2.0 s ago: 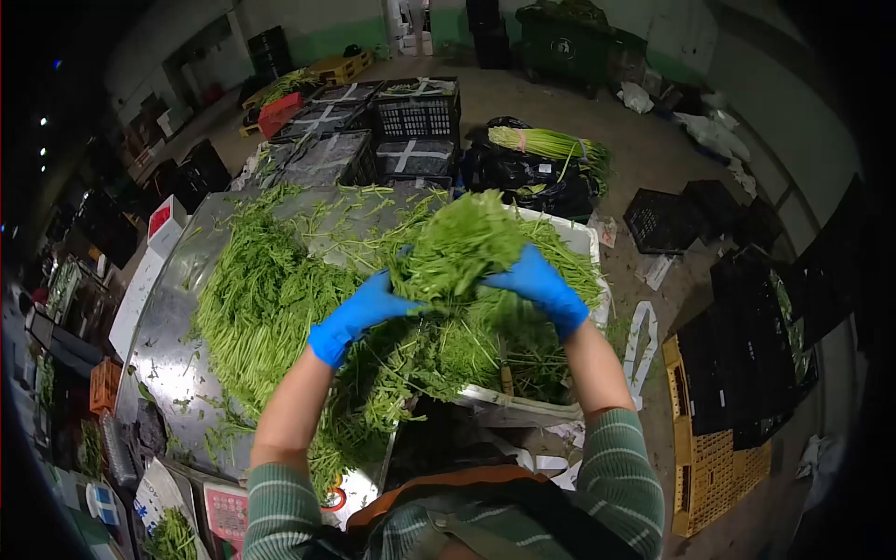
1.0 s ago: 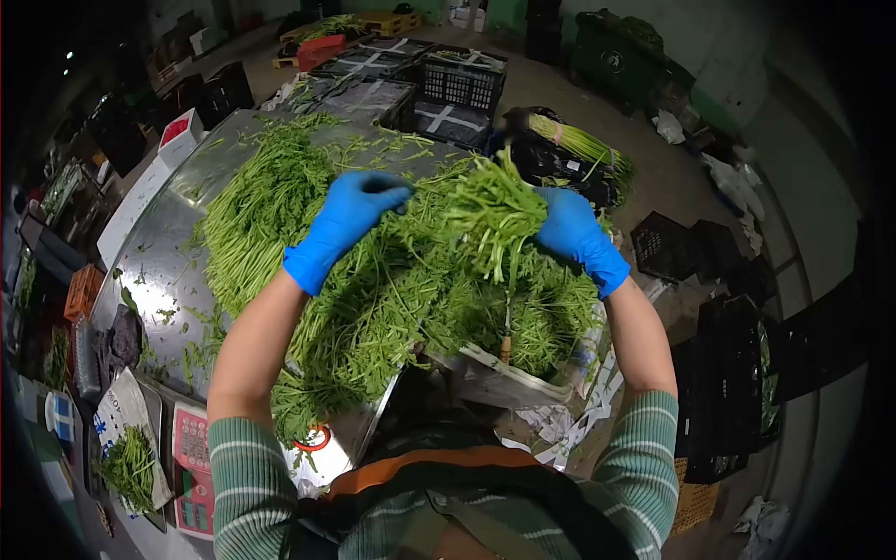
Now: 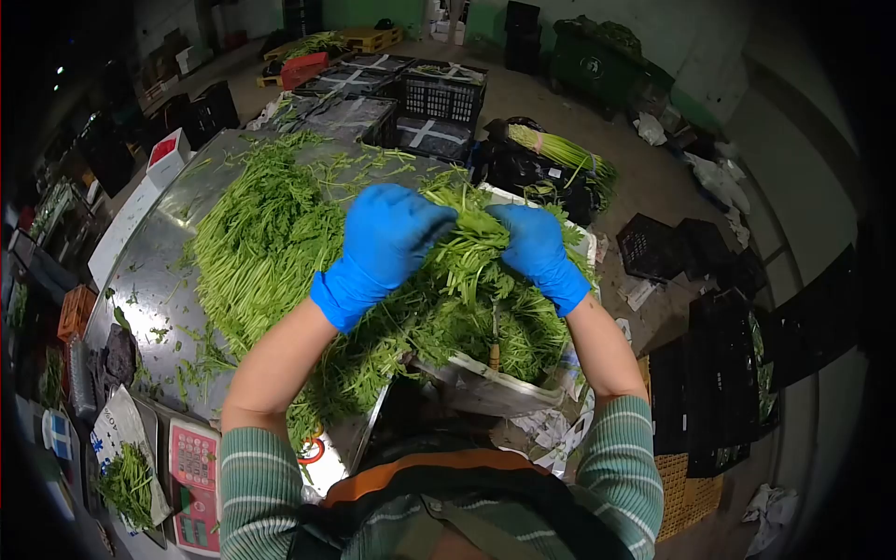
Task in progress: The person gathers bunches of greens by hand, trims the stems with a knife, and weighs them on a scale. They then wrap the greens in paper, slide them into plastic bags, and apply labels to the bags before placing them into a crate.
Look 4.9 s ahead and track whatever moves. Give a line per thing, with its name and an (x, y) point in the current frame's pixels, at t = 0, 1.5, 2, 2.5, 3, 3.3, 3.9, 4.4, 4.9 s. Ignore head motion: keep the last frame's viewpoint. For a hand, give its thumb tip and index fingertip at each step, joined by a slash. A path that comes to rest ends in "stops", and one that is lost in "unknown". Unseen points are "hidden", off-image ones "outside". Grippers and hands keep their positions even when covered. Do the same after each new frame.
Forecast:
bunch of leafy greens: (472, 255) (357, 352) (170, 447) (131, 468) (135, 470) (122, 470) stops
bunch of leafy greens: hidden hidden hidden hidden hidden hidden hidden (243, 251) (207, 123)
left hand: (442, 227)/(440, 219) (359, 328)/(358, 307) (164, 471)/(141, 445) (127, 481)/(109, 454) (133, 471)/(113, 454) (103, 467)/(91, 460) (162, 329)/(149, 314) (243, 271)/(238, 283) (183, 148)/(198, 153)
right hand: (508, 237)/(488, 210) (306, 218)/(307, 222) (330, 298)/(334, 301) (317, 375)/(316, 364) (241, 372)/(244, 363) (236, 267)/(214, 260) (261, 274)/(243, 269) (256, 258)/(243, 244) (250, 260)/(243, 234)

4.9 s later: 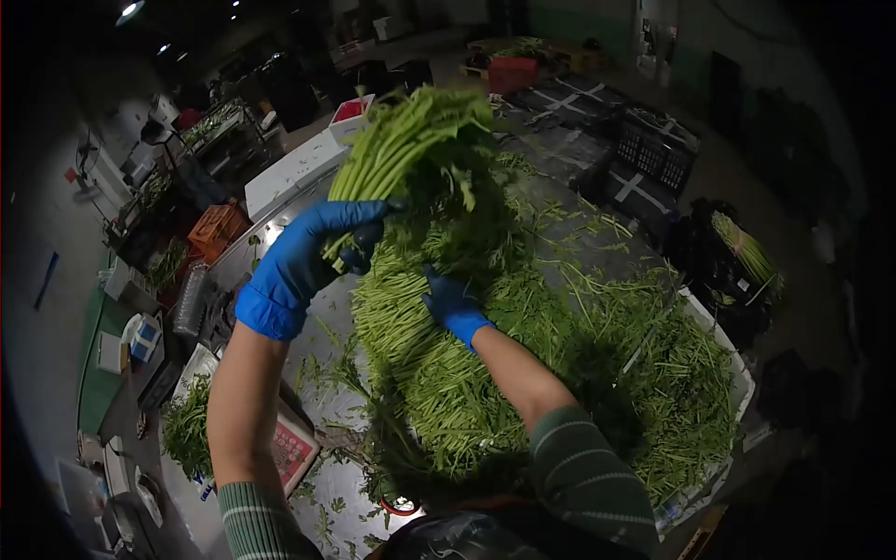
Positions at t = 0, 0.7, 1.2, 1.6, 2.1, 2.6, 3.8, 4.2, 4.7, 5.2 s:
bunch of leafy greens: (417, 168) (640, 360) (686, 485) (584, 520) (628, 435) (753, 393) (683, 407) (677, 411) (747, 447) (653, 414)
wooden-handled knife: hidden hidden (612, 532) (612, 532) (622, 500) (627, 481) (678, 447) (672, 457) (663, 470) (653, 484)
left hand: (373, 200)/(396, 205) (530, 471)/(536, 415) (594, 555)/(668, 524) (601, 535)/(631, 510) (640, 427)/(632, 424) (735, 404)/(732, 388) (701, 384)/(691, 367) (719, 382)/(703, 360) (648, 340)/(640, 297) (665, 384)/(665, 363)
right hand: (425, 298)/(426, 266) (607, 388)/(603, 376) (697, 499)/(698, 500) (680, 500)/(681, 470) (655, 463)/(665, 454) (630, 482)/(633, 481) (682, 456)/(689, 451) (657, 421)/(656, 404) (727, 455)/(731, 425) (675, 422)/(679, 414)

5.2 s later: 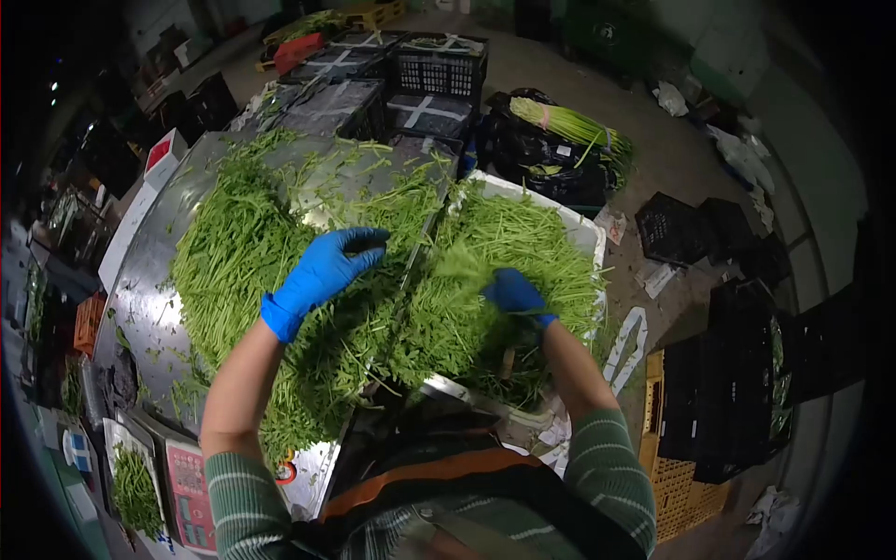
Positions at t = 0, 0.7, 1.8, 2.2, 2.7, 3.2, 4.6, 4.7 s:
bunch of leafy greens: (462, 294) (391, 250) (412, 237) (328, 316) (272, 419) (208, 537) (121, 519) (122, 509)
left hand: (383, 253)/(385, 235) (390, 257)/(363, 243) (362, 289)/(353, 282) (333, 284)/(330, 262) (261, 395)/(262, 369) (194, 524)/(185, 494) (97, 507)/(88, 494) (119, 501)/(105, 487)
right hand: (492, 292)/(496, 283) (414, 258)/(408, 234) (423, 251)/(435, 216) (378, 277)/(372, 229) (281, 271)/(281, 248) (184, 521)/(173, 503) (146, 489)/(135, 485) (154, 487)/(148, 482)

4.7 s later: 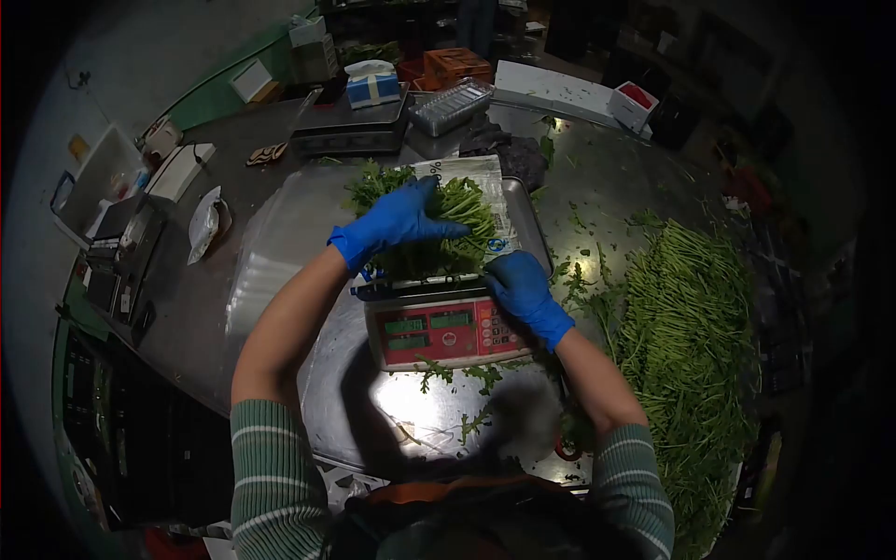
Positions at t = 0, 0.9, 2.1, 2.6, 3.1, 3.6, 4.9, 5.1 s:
bunch of leafy greens: (427, 224) (405, 223) hidden hidden hidden hidden (145, 347) (189, 368)
printed wrapping sheet: (441, 224) (480, 254) (183, 426) (202, 430) (237, 435) (242, 404) (204, 285) (230, 337)
clear plastic bag: hidden hidden (279, 366) (288, 363) (246, 393) (208, 402) (152, 368) (197, 376)
left hand: (464, 232)/(442, 181) (479, 276)/(481, 229) (183, 451)/(158, 429) (193, 457)/(172, 427) (232, 463)/(213, 430) (227, 425)/(217, 411) (110, 355)/(120, 326) (150, 369)/(162, 344)
right hand: (487, 283)/(489, 273) (500, 237)/(506, 235) (258, 398)/(263, 392) (271, 382)/(277, 379) (223, 377)/(222, 371) (189, 433)/(183, 425) (158, 304)/(174, 317) (222, 350)/(233, 337)

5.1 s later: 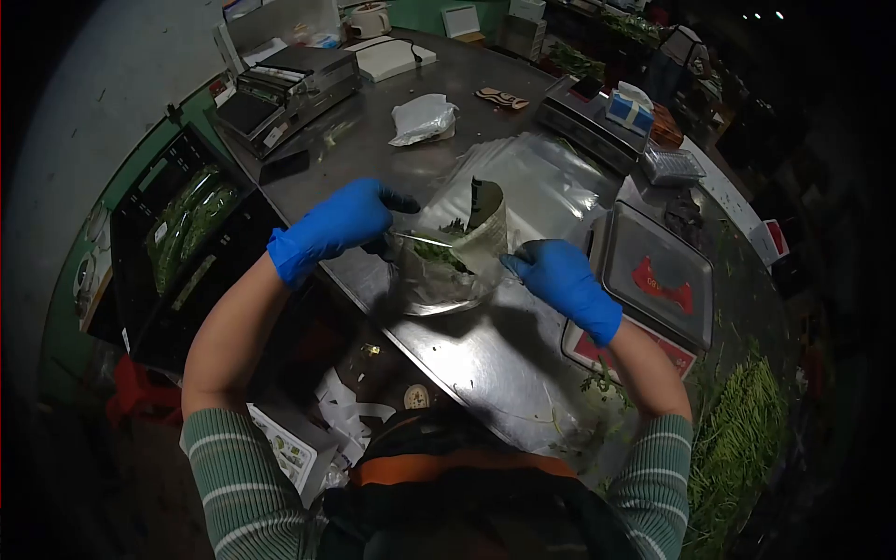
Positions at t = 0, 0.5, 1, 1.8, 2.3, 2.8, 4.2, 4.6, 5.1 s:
bunch of leafy greens: (441, 252) (465, 225) (460, 280) (450, 277) (445, 287) (445, 284) (311, 273) (181, 192) (156, 233)
printed wrapping sheet: (469, 245) (634, 56) (607, 236) (599, 220) stops
clear plastic bag: (445, 266) (466, 232) (462, 297) (453, 292) (446, 293) (446, 287) (318, 271) (197, 187) (158, 232)
strip of product labels: hidden hidden hidden hidden hidden hidden (172, 392) (172, 392) (151, 362)
product label sticker: hidden hidden hidden hidden hidden hidden (110, 348) (131, 350) (149, 351)
left hand: (383, 221)/(410, 204) (430, 148)/(457, 131) (450, 306)/(460, 259) (442, 357)/(455, 332) (426, 368)/(446, 351) (411, 295)/(405, 307) (289, 273)/(320, 253) (100, 234)/(125, 222) (120, 331)/(135, 339)
right hand: (508, 260)/(513, 253) (781, 120)/(782, 103) (583, 310)/(580, 293) (476, 371)/(482, 364) (496, 351)/(478, 339) (493, 301)/(491, 312) (393, 273)/(415, 231) (198, 179)/(208, 165) (143, 231)/(144, 215)

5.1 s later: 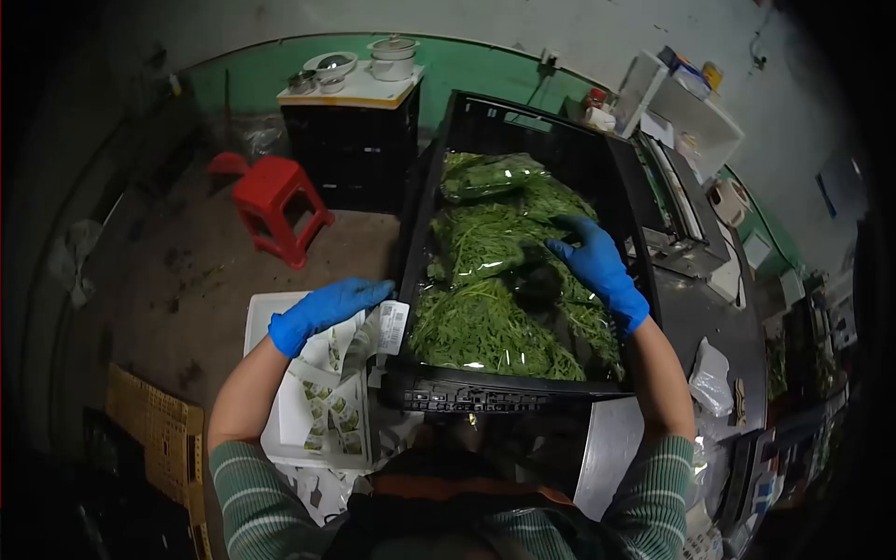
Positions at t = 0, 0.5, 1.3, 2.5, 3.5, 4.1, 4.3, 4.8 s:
clear plastic bag: (557, 266) (566, 287) stops
strip of product labels: (375, 333) (367, 340) (420, 310) (490, 317) (483, 318) (429, 285) (446, 285) (418, 324)
product label sticker: (389, 328) (372, 319) (632, 262) (583, 350) stops
product label sticker: hidden hidden (434, 284) (539, 211) (491, 333) stops
product label sticker: hidden hidden (402, 347) (490, 303) (519, 240) (574, 266) stops
left hand: (394, 290)/(387, 295) (383, 301)/(363, 293) (439, 307)/(429, 285) (488, 380)/(488, 350) (527, 231)/(515, 214) (445, 318)/(430, 288) (464, 305)/(447, 274) (462, 194)/(442, 182)
right hand: (550, 245)/(559, 219) (524, 283)/(510, 261) (646, 235)/(642, 223) (579, 201)/(576, 189) (557, 241)/(561, 204) (570, 249)/(581, 237) (551, 185)/(539, 179) (493, 187)/(490, 159)

